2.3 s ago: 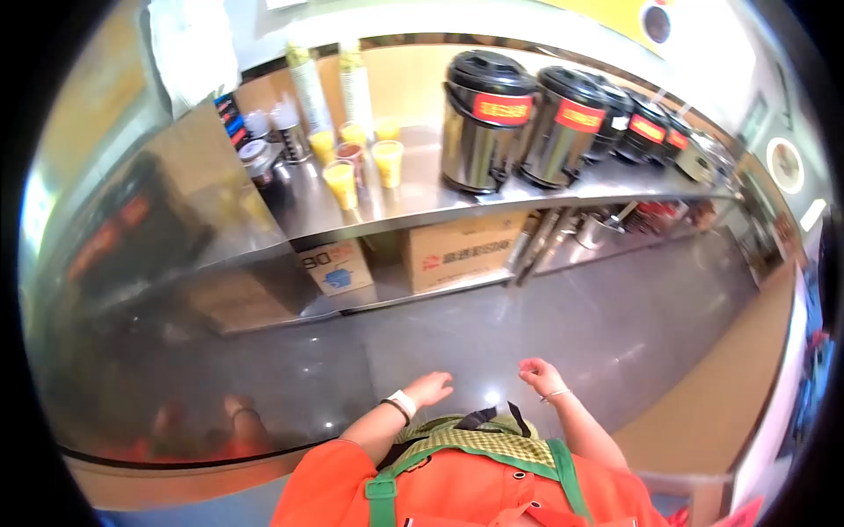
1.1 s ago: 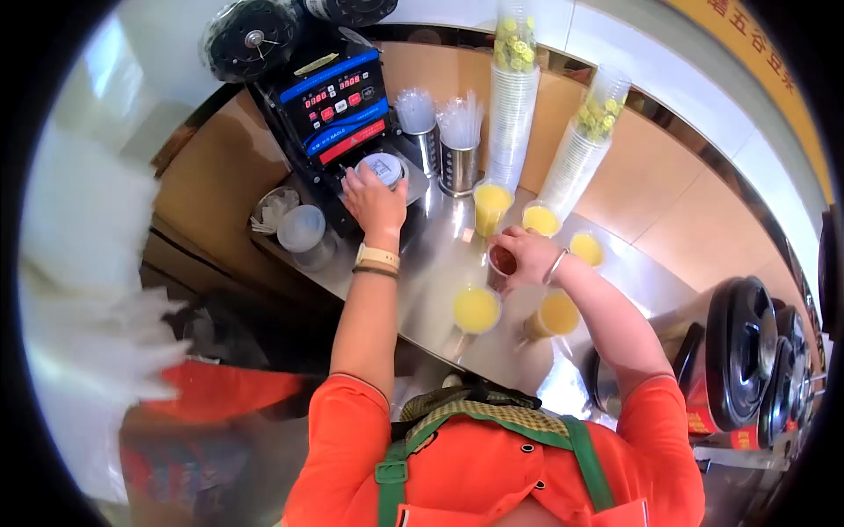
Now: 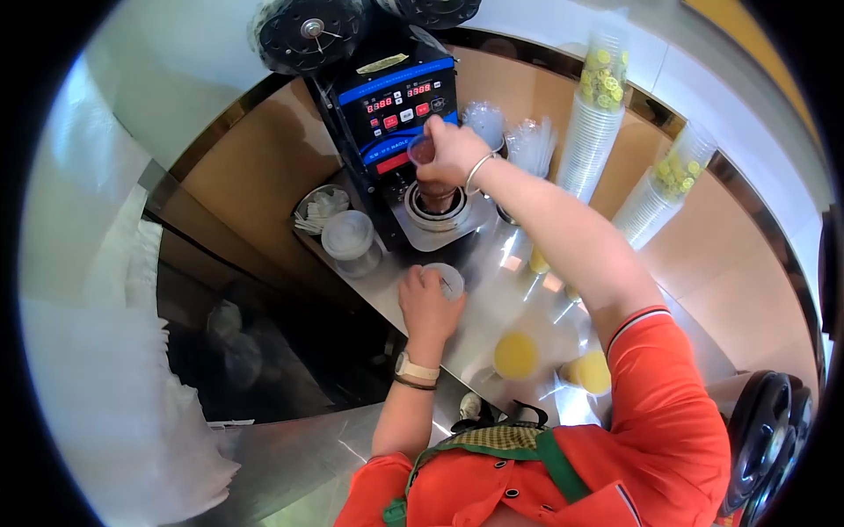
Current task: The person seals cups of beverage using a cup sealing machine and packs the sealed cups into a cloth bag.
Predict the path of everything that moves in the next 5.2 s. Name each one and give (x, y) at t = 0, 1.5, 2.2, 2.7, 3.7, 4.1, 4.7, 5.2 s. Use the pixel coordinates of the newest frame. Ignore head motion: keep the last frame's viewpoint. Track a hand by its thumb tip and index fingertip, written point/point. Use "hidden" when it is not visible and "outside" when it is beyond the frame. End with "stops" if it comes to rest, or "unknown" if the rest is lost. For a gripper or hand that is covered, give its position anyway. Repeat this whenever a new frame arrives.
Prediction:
cup of brown drink: (443, 282) (443, 303) stops
cup of brown drink: (431, 174) (415, 192) stops
left hand: (459, 294)/(437, 279) (455, 480)/(446, 476) outside outside (351, 526)/(346, 516) (402, 496)/(398, 494) (389, 477)/(403, 463) (420, 483)/(432, 445)
right hand: (422, 173)/(434, 133) (466, 496)/(463, 473) outside outside (440, 522)/(446, 513) (496, 488)/(502, 477) (473, 457)/(472, 446) (445, 458)/(441, 440)

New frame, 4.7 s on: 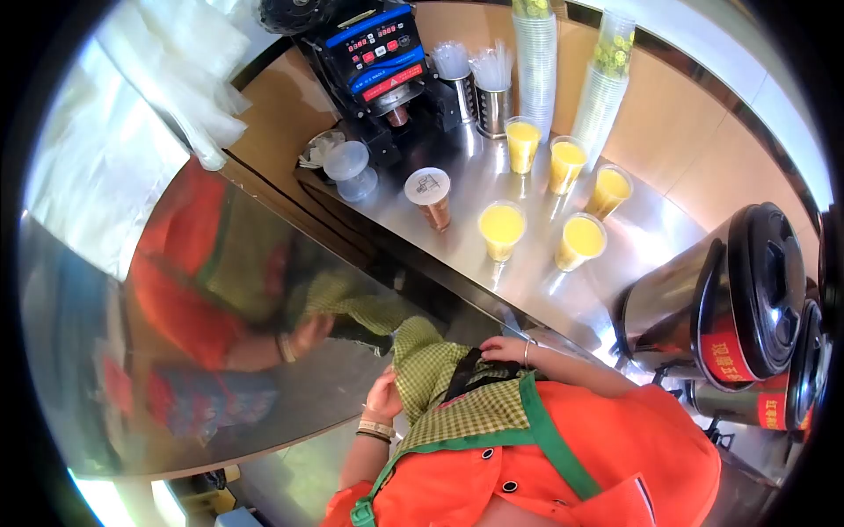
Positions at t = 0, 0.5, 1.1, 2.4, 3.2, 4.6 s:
cup of brown drink: (396, 113) (396, 113) (396, 113) (396, 113) (422, 98) (483, 216)
cup of yellow drink: (501, 229) (501, 229) (501, 229) (483, 139) (469, 86) (409, 112)
left hand: (395, 371)/(410, 359) (416, 342)/(427, 308) (399, 312)/(397, 313) (425, 144)/(412, 128) (431, 93)/(404, 81) (487, 226)/(467, 186)
right hand: (482, 355)/(481, 349) (445, 330)/(442, 320) (456, 323)/(462, 312) (477, 141)/(470, 86) (460, 78)/(459, 39) (407, 117)/(400, 79)

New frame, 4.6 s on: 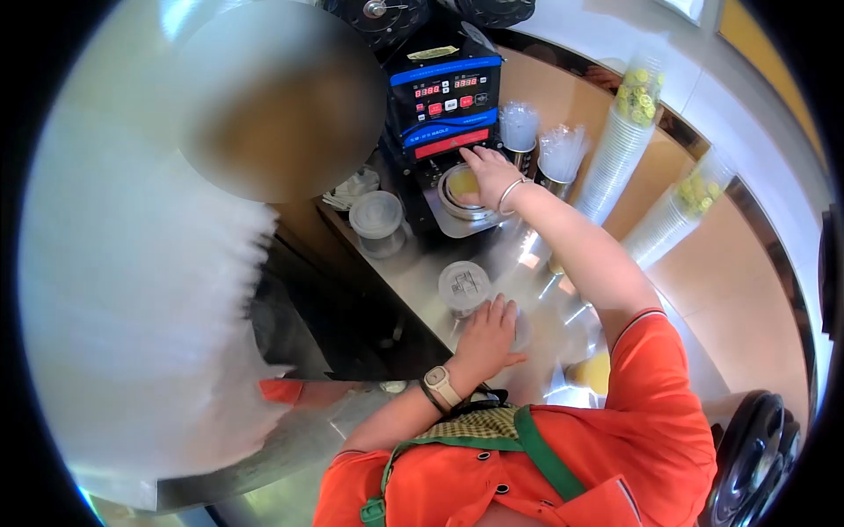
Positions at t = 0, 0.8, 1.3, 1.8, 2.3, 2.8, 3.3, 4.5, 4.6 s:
cup of brown drink: (514, 332) (503, 329) (503, 329) (503, 329) (503, 329) (503, 329) (495, 330) (396, 509) (396, 509)
left hand: (518, 352)/(511, 307) (406, 448)/(405, 442) (380, 478)/(378, 475) (408, 474)/(412, 470) (418, 503)/(415, 502) (457, 503)/(456, 475) (371, 438)/(377, 430) (428, 463)/(426, 458) (416, 459)/(415, 448)
right hand: (463, 199)/(466, 147) (390, 463)/(396, 448) (473, 500)/(482, 498) (517, 490)/(509, 487) (546, 502)/(539, 481) (467, 475)/(459, 446) (482, 340)/(510, 294) outside/(376, 506) outside/(374, 505)

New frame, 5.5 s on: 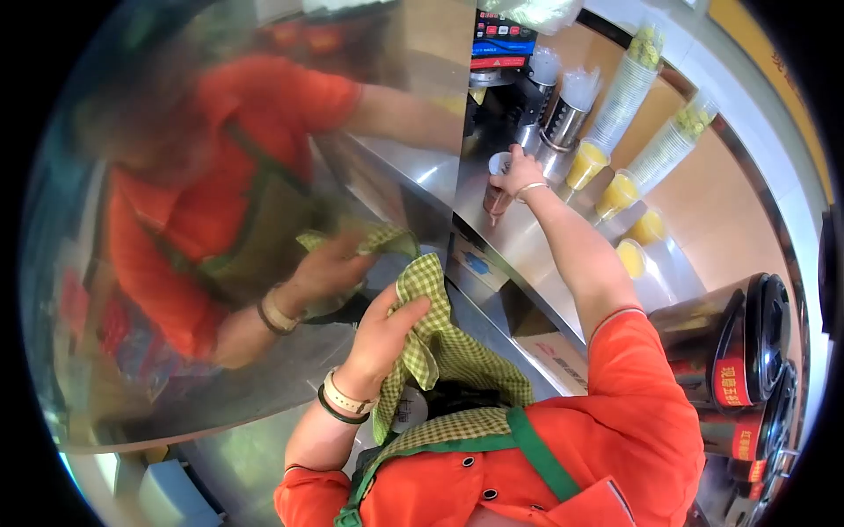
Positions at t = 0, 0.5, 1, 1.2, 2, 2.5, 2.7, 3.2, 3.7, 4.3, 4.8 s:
cup of brown drink: (498, 183) (570, 363) (461, 424) (471, 407) (465, 330) (454, 333) (447, 341) (437, 369) hidden hidden hidden
cup of brown drink: (409, 408) (424, 419) hidden hidden hidden hidden hidden hidden hidden hidden hidden
cup of yellow drink: (479, 94) (479, 94) (479, 94) (479, 94) (497, 94) (534, 83) (592, 157) (504, 372) (488, 362) (500, 331) (482, 308)
cup of yellow drink: (629, 260) (629, 260) (629, 260) (629, 260) (629, 260) (629, 260) (629, 260) (629, 260) (613, 261) (596, 188) (514, 78)
left hand: (424, 299)/(431, 278) (444, 288)/(454, 271) (449, 305)/(462, 285) (443, 295)/(458, 273) (408, 270)/(409, 260) (407, 272)/(408, 259) (402, 273)/(407, 253) (393, 284)/(401, 260) (379, 342)/(381, 331) (409, 311)/(409, 308) (389, 316)/(390, 311)
right hand: (492, 181)/(515, 148) (591, 402)/(610, 294) (472, 440)/(444, 410) (501, 372)/(510, 327) (490, 101)/(519, 72) (542, 64)/(562, 30) (614, 132)/(605, 67) (522, 400)/(478, 352) (602, 263)/(621, 230) (603, 181)/(624, 140) (507, 63)/(525, 31)

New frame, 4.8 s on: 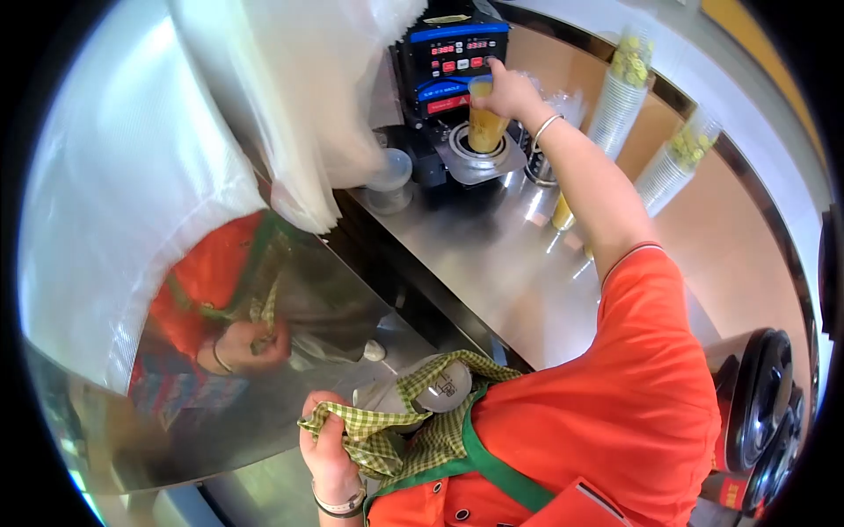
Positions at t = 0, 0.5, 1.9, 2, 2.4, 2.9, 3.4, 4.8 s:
cup of brown drink: hidden (408, 421) (356, 459) (352, 469) (361, 485) (388, 490) (418, 472) (436, 451)
cup of yellow drink: (443, 385) (445, 387) (380, 466) (385, 467) (407, 468) (436, 469) (465, 468) (483, 435)
cup of yellow drink: (487, 116) (468, 139) (457, 133) stops
left hand: (336, 413)/(338, 408) (332, 407)/(330, 398) (330, 379)/(336, 374) (327, 376)/(333, 372) (328, 376)/(328, 362) (341, 396)/(345, 388) (374, 418)/(383, 405) (374, 416)/(383, 388)
right hand: (474, 104)/(494, 61) (460, 153)/(476, 107) (412, 426)/(395, 423) (400, 473)/(382, 465) (407, 469)/(395, 441) (421, 472)/(397, 454) (447, 417)/(441, 373) (502, 313)/(509, 291)

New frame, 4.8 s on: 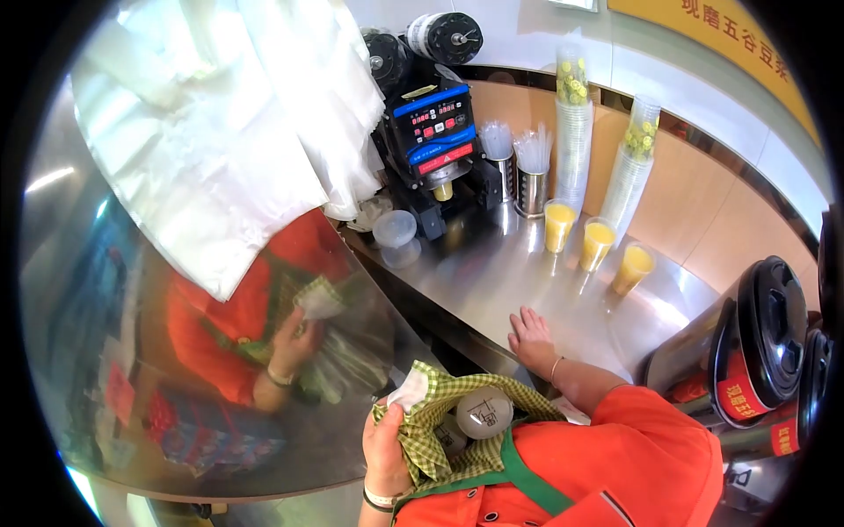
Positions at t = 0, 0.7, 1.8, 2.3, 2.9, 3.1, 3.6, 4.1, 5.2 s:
cup of brown drink: (450, 436) (454, 433) (453, 437) (460, 435) (459, 428) (456, 428) (427, 451) (405, 486) (457, 403)
cup of yellow drink: (484, 412) (489, 410) (494, 421) (498, 413) (492, 402) (488, 403) (460, 431) (441, 487) (492, 376)
cup of yellow drink: (443, 187) (443, 187) (443, 187) (443, 187) (457, 188) (460, 185) (508, 257) (454, 433) (444, 388)
left hand: (392, 405)/(401, 387) (389, 407)/(398, 390) (378, 375)/(385, 371) (375, 376)/(381, 375) (374, 383)/(378, 383) (373, 380)/(381, 383) (365, 370)/(377, 372) (353, 376)/(370, 381) (375, 357)/(382, 360)
right hand: (513, 336)/(515, 316) (514, 335)/(517, 316) (500, 265)/(503, 245) (466, 214)/(476, 186) (451, 203)/(466, 167) (454, 196)/(466, 160) (511, 251)/(487, 165) (470, 458)/(410, 425) (541, 206)/(553, 173)

